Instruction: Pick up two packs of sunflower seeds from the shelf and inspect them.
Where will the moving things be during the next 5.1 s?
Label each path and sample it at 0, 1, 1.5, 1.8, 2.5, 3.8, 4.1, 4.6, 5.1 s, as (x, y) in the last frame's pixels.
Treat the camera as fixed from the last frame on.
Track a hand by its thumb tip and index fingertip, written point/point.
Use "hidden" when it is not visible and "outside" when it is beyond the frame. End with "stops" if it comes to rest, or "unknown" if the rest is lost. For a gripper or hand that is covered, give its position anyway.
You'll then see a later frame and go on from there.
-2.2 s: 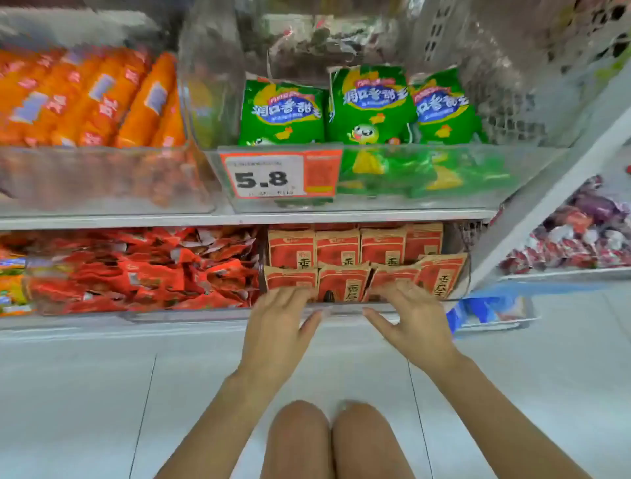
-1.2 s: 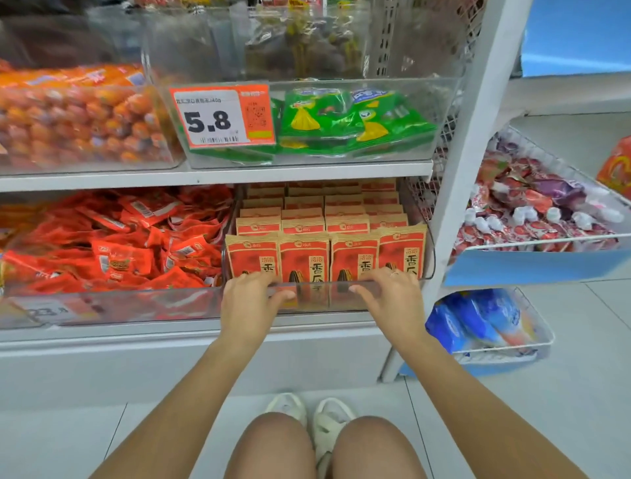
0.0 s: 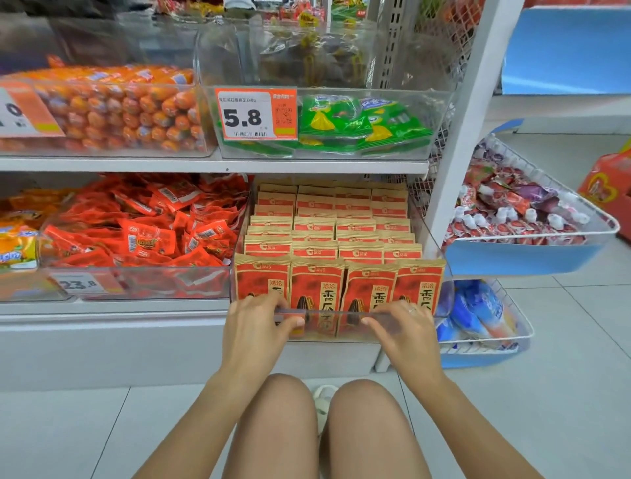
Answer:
red and tan sunflower seed pack: hidden hidden hidden hidden hidden (397, 195) (392, 203) (400, 222) (424, 219)
left hand: (302, 319)/(286, 313) (307, 318)/(289, 317) (305, 312)/(288, 307) (299, 304)/(291, 295) (397, 210)/(385, 189) (395, 215)/(404, 224) (391, 200)/(393, 177) (398, 216)/(389, 221) (425, 208)/(426, 212)
right hand: (363, 319)/(373, 316) (387, 314)/(384, 308) (373, 311)/(380, 302) (379, 270)/(378, 270) (414, 227)/(406, 228) (407, 230)/(398, 218) (403, 226)/(395, 227) (403, 227)/(398, 226) (449, 209)/(443, 201)

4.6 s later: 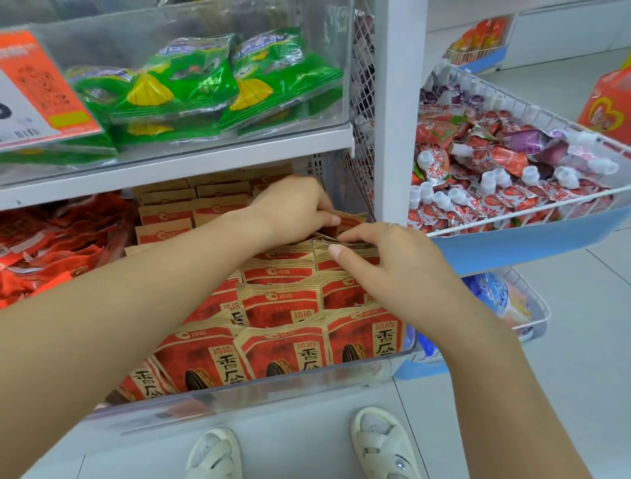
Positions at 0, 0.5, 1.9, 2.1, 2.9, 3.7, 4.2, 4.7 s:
red and tan sunflower seed pack: (340, 223) (348, 230) (381, 225) (381, 233) (385, 253) (360, 249) (351, 252) (342, 249)
left hand: (337, 214)/(329, 221) (348, 210)/(357, 212) (359, 242)/(363, 207) (353, 245)/(364, 213) (342, 240)/(366, 215) (337, 221)/(344, 218) (360, 257)/(354, 234) (332, 238)/(344, 230)
right hand: (329, 241)/(330, 234) (393, 202)/(382, 188) (437, 201)/(403, 192) (421, 202)/(399, 199) (425, 204)/(452, 139) (423, 181)/(422, 143) (400, 151)/(418, 160) (409, 148)/(398, 144)

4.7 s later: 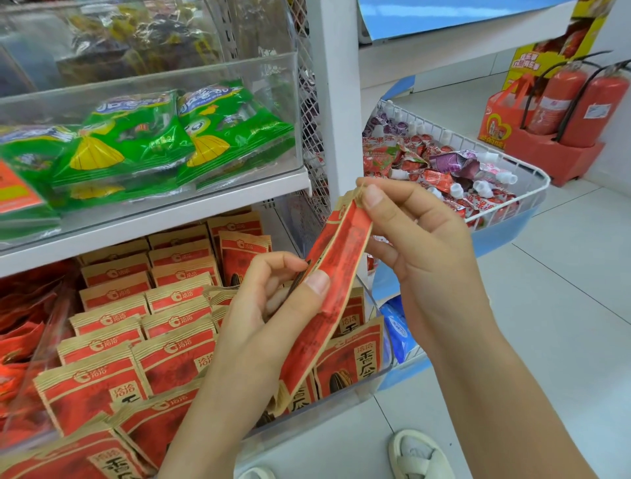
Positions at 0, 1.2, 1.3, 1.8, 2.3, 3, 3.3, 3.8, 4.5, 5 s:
red and tan sunflower seed pack: (325, 294) (272, 204) (269, 203) (275, 207) (280, 209) (313, 248) (326, 255) (339, 294) (302, 333) (305, 328)
left hand: (315, 286)/(320, 272) (303, 282)/(283, 247) (297, 277)/(281, 247) (294, 273)/(297, 243) (295, 262)/(295, 239) (283, 259)/(291, 257) (284, 272)/(308, 257) (315, 266)/(284, 216) (278, 257)/(267, 267) (270, 254)/(283, 269)
right hand: (366, 194)/(356, 190) (307, 307)/(309, 281) (304, 334)/(307, 283) (323, 309)/(318, 294) (326, 339)/(322, 265) (338, 294)/(350, 208) (359, 235)/(341, 208) (355, 223)/(354, 212) (302, 270)/(286, 255) (317, 253)/(298, 244)

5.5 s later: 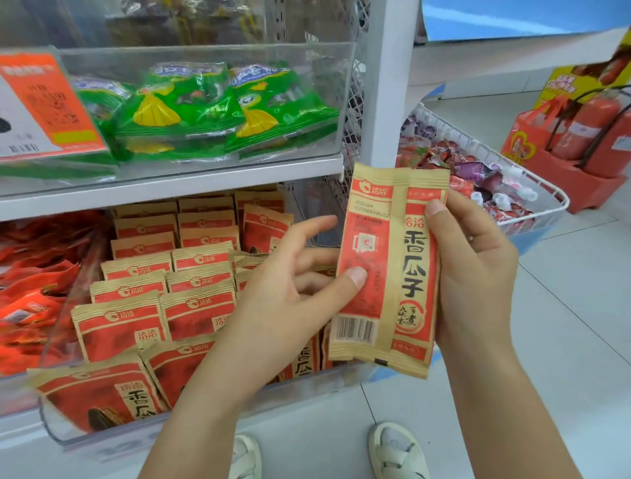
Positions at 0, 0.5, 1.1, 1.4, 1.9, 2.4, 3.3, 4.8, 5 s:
red and tan sunflower seed pack: (389, 269) (352, 205) (390, 190) (393, 195) (385, 196) (389, 188) (404, 192) (378, 284) (378, 281)
left hand: (366, 271)/(339, 213) (318, 231)/(302, 209) (343, 247)/(331, 238) (336, 243)/(328, 249) (329, 254)/(337, 262) (337, 253)/(340, 266) (349, 263)/(361, 264) (374, 272)/(359, 254) (368, 262)/(359, 249)
right hand: (427, 203)/(423, 186) (347, 240)/(347, 224) (354, 225)/(365, 209) (356, 223)/(372, 202) (360, 224)/(363, 206) (382, 219)/(376, 181) (395, 214)/(405, 170) (377, 220)/(375, 212) (387, 208)/(366, 214)

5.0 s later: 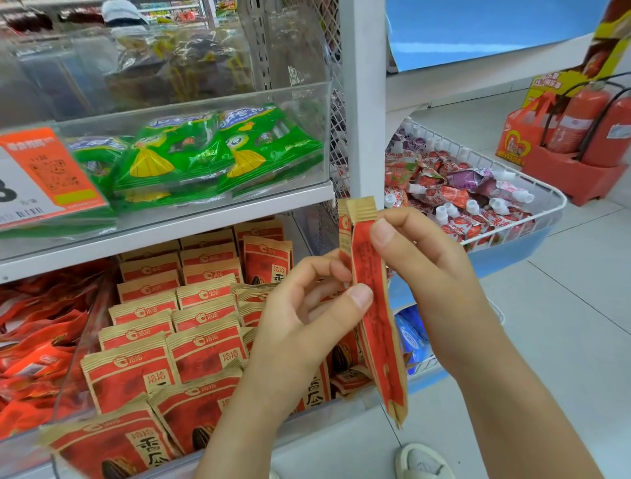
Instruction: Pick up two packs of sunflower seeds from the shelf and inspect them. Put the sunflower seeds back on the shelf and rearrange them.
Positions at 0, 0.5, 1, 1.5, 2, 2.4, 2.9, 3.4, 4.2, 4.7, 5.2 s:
red and tan sunflower seed pack: (375, 308) (371, 305) (298, 253) (297, 247) (331, 234) (331, 225) (320, 228) (316, 236) (314, 247) (309, 234) (303, 223)
left hand: (361, 291)/(355, 274) (352, 291)/(352, 275) (266, 248)/(283, 237) (327, 267)/(319, 241) (307, 253)/(309, 256) (334, 271)/(324, 236) (302, 242)/(284, 235) (273, 247)/(286, 229) (307, 235)/(290, 239) (310, 227)/(301, 234) (325, 267)/(321, 265)
right hand: (374, 236)/(356, 242) (365, 235)/(347, 236) (341, 312)/(315, 249) (344, 300)/(330, 243) (365, 275)/(350, 250) (375, 263)/(364, 225) (368, 241)/(357, 210) (364, 247)/(360, 222) (364, 277)/(357, 266) stops

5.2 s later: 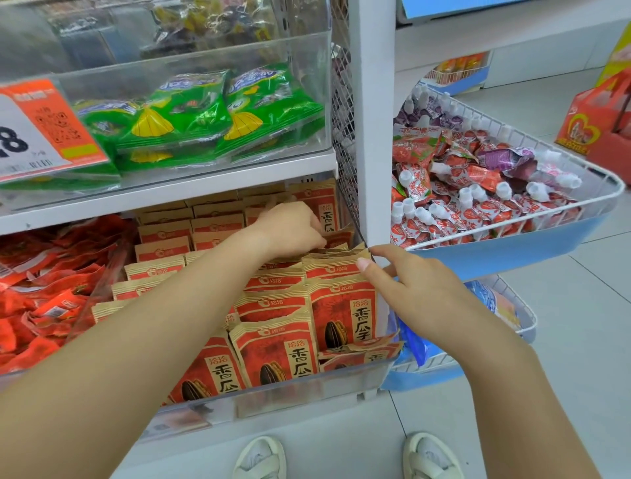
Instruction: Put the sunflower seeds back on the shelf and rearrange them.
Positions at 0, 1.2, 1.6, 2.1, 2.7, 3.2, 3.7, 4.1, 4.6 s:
red and tan sunflower seed pack: (335, 240) (326, 237) (306, 253) (286, 247) (282, 250) (265, 274) (269, 280) (265, 276) (308, 256)
left hand: (329, 244)/(327, 242) (332, 244)/(333, 209) (308, 261)/(322, 228) (284, 238)/(290, 189) (315, 284)/(307, 195) (289, 265)/(322, 218) (303, 255)/(314, 250) (297, 233)/(304, 241) (293, 250)/(288, 191)
right hand: (358, 254)/(359, 246) (350, 257)/(347, 235) (348, 230)/(332, 233) (335, 213)/(319, 227) (323, 220)/(319, 213) (337, 189)/(324, 195) (349, 201)/(321, 208) (337, 208)/(319, 211) (363, 211)/(328, 213)

